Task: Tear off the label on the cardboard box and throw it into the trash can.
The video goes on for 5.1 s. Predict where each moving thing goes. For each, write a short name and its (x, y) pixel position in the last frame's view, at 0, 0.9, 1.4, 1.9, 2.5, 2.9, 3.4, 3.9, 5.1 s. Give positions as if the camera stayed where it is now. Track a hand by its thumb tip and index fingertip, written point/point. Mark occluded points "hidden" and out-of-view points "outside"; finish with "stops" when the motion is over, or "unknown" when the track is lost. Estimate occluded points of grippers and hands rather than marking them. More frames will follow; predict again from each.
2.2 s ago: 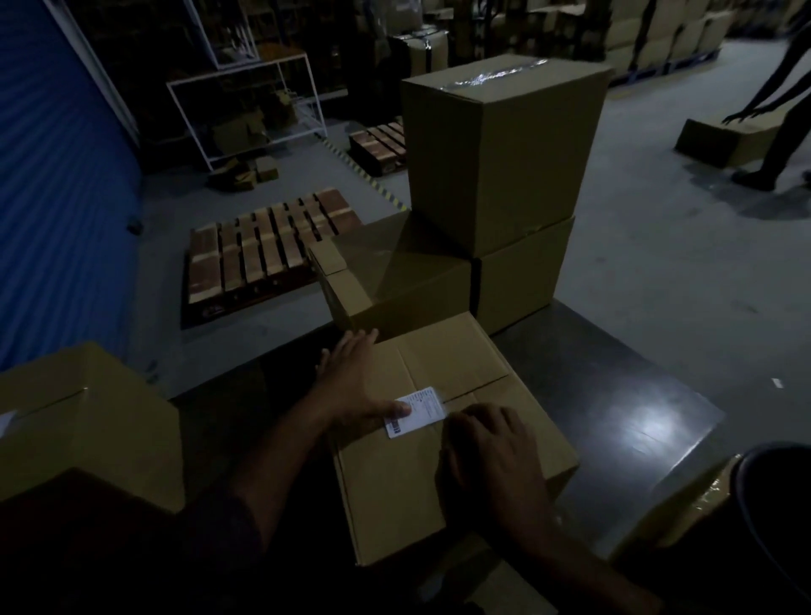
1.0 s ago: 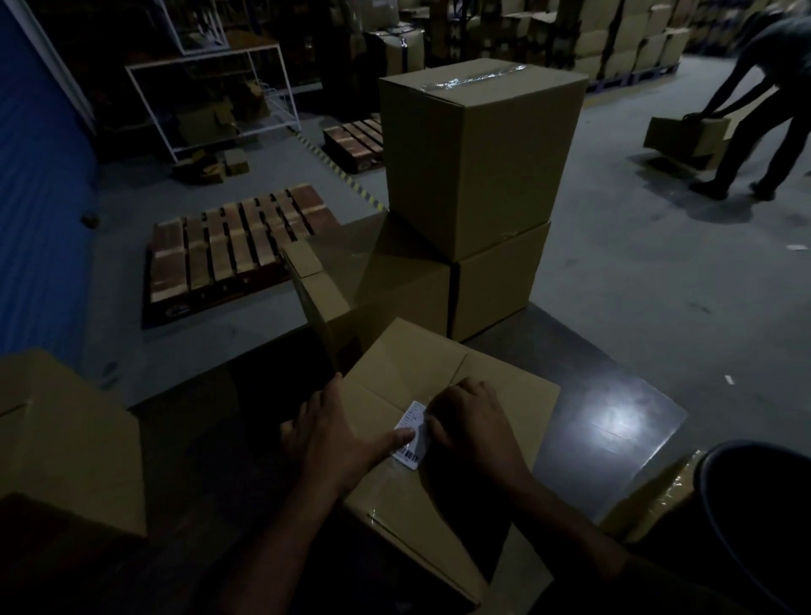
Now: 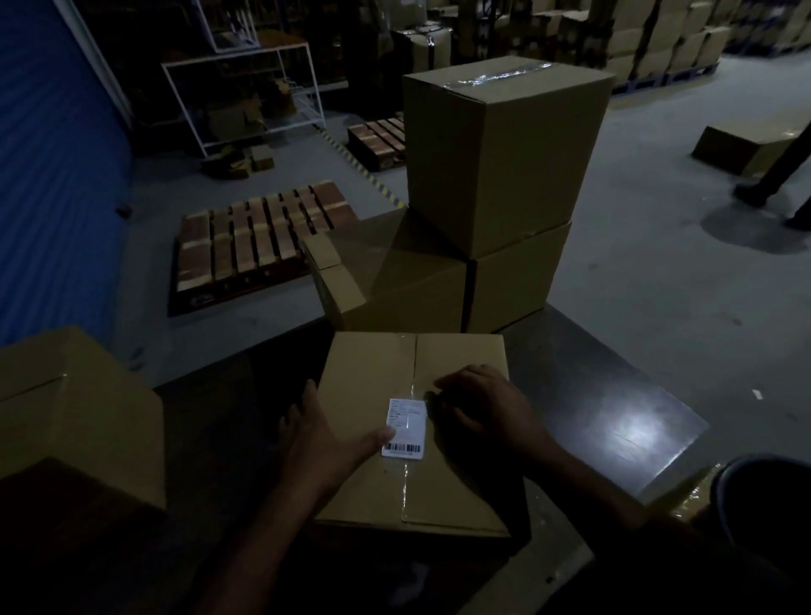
cardboard box: (413, 437) (418, 438) (403, 439) (411, 443) (417, 450) (407, 468) (407, 470) (407, 470) (410, 480)
white barcode label: (404, 429) (405, 429) (404, 429) (402, 434) (412, 433) (414, 439) (415, 442) (414, 442) (397, 462)
left hand: (396, 423)/(309, 371) (413, 410)/(330, 351) (390, 421)/(310, 376) (403, 421)/(328, 358) (398, 413)/(328, 349) (400, 429)/(326, 364) (403, 418)/(332, 369) (398, 409)/(332, 368) (388, 405)/(354, 334)
right hand: (442, 394)/(440, 378) (425, 405)/(428, 400) (443, 418)/(439, 389) (416, 420)/(417, 396) (442, 434)/(438, 417) (438, 428)/(438, 420) (438, 427)/(449, 427) (446, 427)/(435, 426) (464, 463)/(496, 465)

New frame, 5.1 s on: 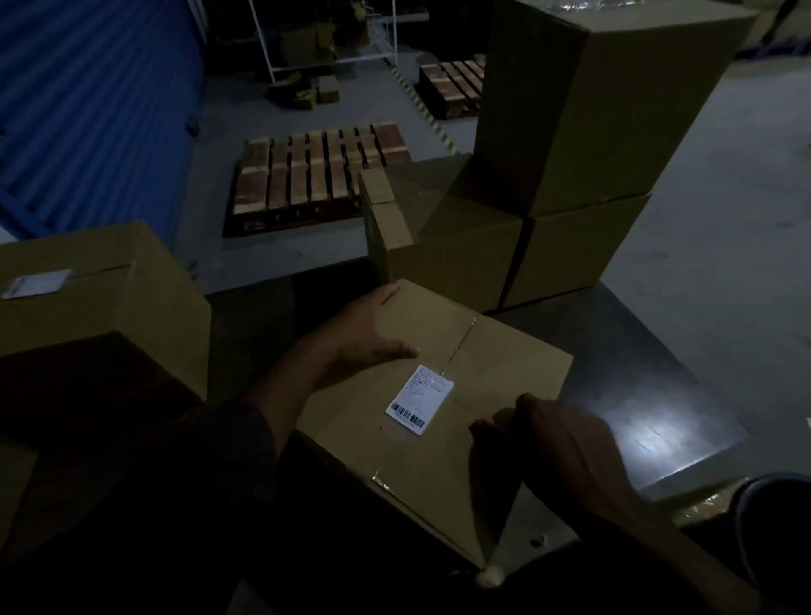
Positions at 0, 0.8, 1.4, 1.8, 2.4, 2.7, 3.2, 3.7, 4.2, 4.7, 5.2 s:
cardboard box: (428, 418) (452, 403) (445, 398) (446, 396) (450, 394) (454, 396) (463, 405) (422, 391) (418, 399) stops
white barcode label: (419, 399) (426, 383) (426, 373) (425, 372) (429, 377) (426, 375) (447, 373) (551, 416) outside outside hidden
left hand: (419, 345)/(397, 273) (396, 365)/(350, 315) (402, 370)/(363, 310) (400, 369)/(361, 310) (402, 365)/(363, 313) (384, 341)/(363, 312) (379, 341)/(366, 319) (489, 370)/(483, 328) (790, 504)/(810, 476) outside (742, 433)/(731, 397)
right hand: (485, 413)/(516, 422) (436, 371)/(444, 349) (435, 350)/(435, 333) (429, 337)/(431, 326) (434, 318)/(433, 330) (422, 340)/(421, 319) (459, 357)/(455, 359) (582, 421)/(579, 425) outside outside (732, 446)/(736, 442)

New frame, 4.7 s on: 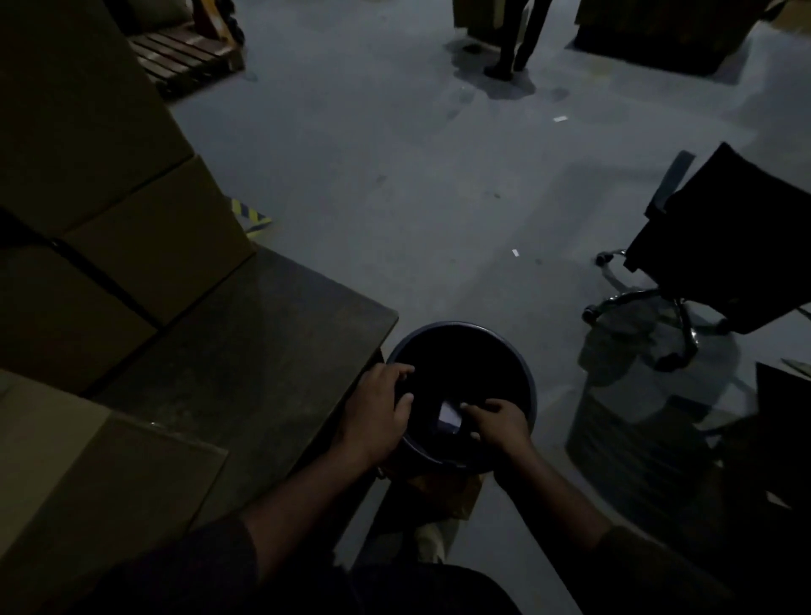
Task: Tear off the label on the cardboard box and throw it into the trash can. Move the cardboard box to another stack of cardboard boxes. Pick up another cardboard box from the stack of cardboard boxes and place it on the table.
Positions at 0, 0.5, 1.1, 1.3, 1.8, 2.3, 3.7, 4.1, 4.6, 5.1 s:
cardboard box: (82, 488) (82, 488) (72, 468) (85, 457) (93, 458) outside outside outside outside outside
left hand: (410, 390)/(410, 367) (235, 367)/(223, 338) outside outside outside outside outside outside outside outside
right hand: (457, 399)/(473, 405) (251, 377)/(247, 373) outside outside (2, 432)/(62, 394) outside outside outside outside outside

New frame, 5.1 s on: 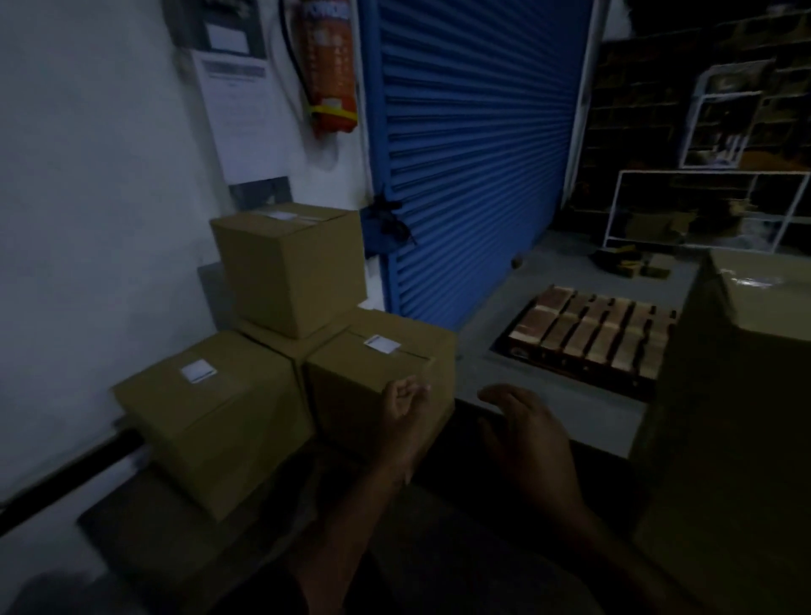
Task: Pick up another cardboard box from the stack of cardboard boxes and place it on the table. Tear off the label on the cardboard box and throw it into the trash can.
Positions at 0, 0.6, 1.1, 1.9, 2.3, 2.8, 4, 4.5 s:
cardboard box: (380, 380) (395, 388) (406, 417) outside outside outside outside outside
white barcode label: (381, 344) (381, 344) (381, 344) (381, 344) (381, 344) outside outside outside
left hand: (428, 387)/(419, 381) (329, 350)/(316, 345) (351, 375)/(341, 384) outside outside outside outside outside
right hand: (483, 424)/(480, 397) (379, 391)/(406, 381) (396, 413)/(430, 401) outside outside outside outside outside

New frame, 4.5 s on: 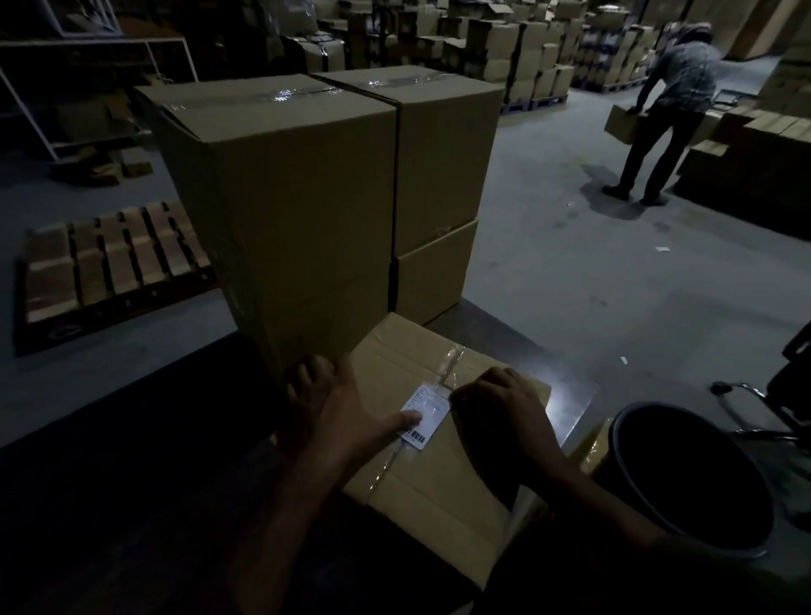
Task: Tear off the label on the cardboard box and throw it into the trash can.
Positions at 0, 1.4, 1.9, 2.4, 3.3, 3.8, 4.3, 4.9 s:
cardboard box: (428, 446) (421, 450) (421, 444) (423, 447) (430, 442) (439, 463) stops
white barcode label: (424, 416) (423, 418) (418, 422) (424, 428) (424, 420) (423, 424) (424, 425) (437, 429)
left hand: (422, 407)/(350, 349) (427, 408)/(354, 354) (374, 410)/(317, 368) (428, 412)/(351, 353) (426, 377)/(376, 317) (427, 405)/(351, 356) (425, 406)/(354, 349) (422, 406)/(352, 348)
right hand: (457, 397)/(454, 392) (447, 413)/(454, 412) (455, 409)/(450, 390) (441, 404)/(443, 398) (440, 460)/(437, 438) (433, 404)/(430, 394) (432, 409)/(433, 405) (459, 454)/(464, 430)

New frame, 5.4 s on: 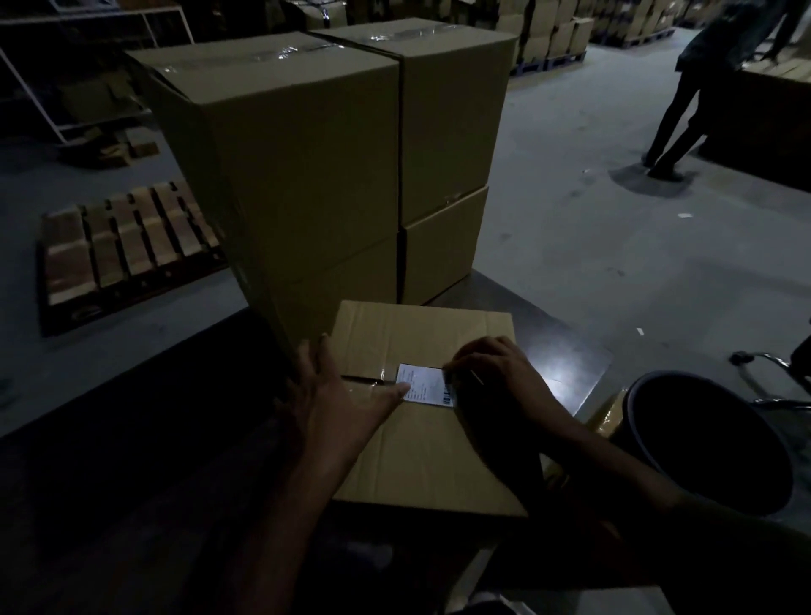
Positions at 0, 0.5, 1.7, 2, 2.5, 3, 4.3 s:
cardboard box: (428, 408) (420, 403) (409, 422) (414, 423) (413, 425) (415, 425) (418, 440)
white barcode label: (426, 385) (420, 381) (415, 392) (411, 392) (413, 394) (416, 394) (421, 402)
left hand: (408, 379)/(320, 328) (428, 366)/(348, 317) (361, 383)/(282, 341) (425, 375)/(346, 314) (422, 376)/(349, 324) (420, 377)/(352, 305) (415, 389)/(337, 332)
right hand: (456, 376)/(448, 364) (441, 381)/(450, 364) (460, 386)/(456, 370) (442, 394)/(441, 375) (447, 392)/(449, 381) (450, 430)/(448, 412) (444, 398)/(456, 394)

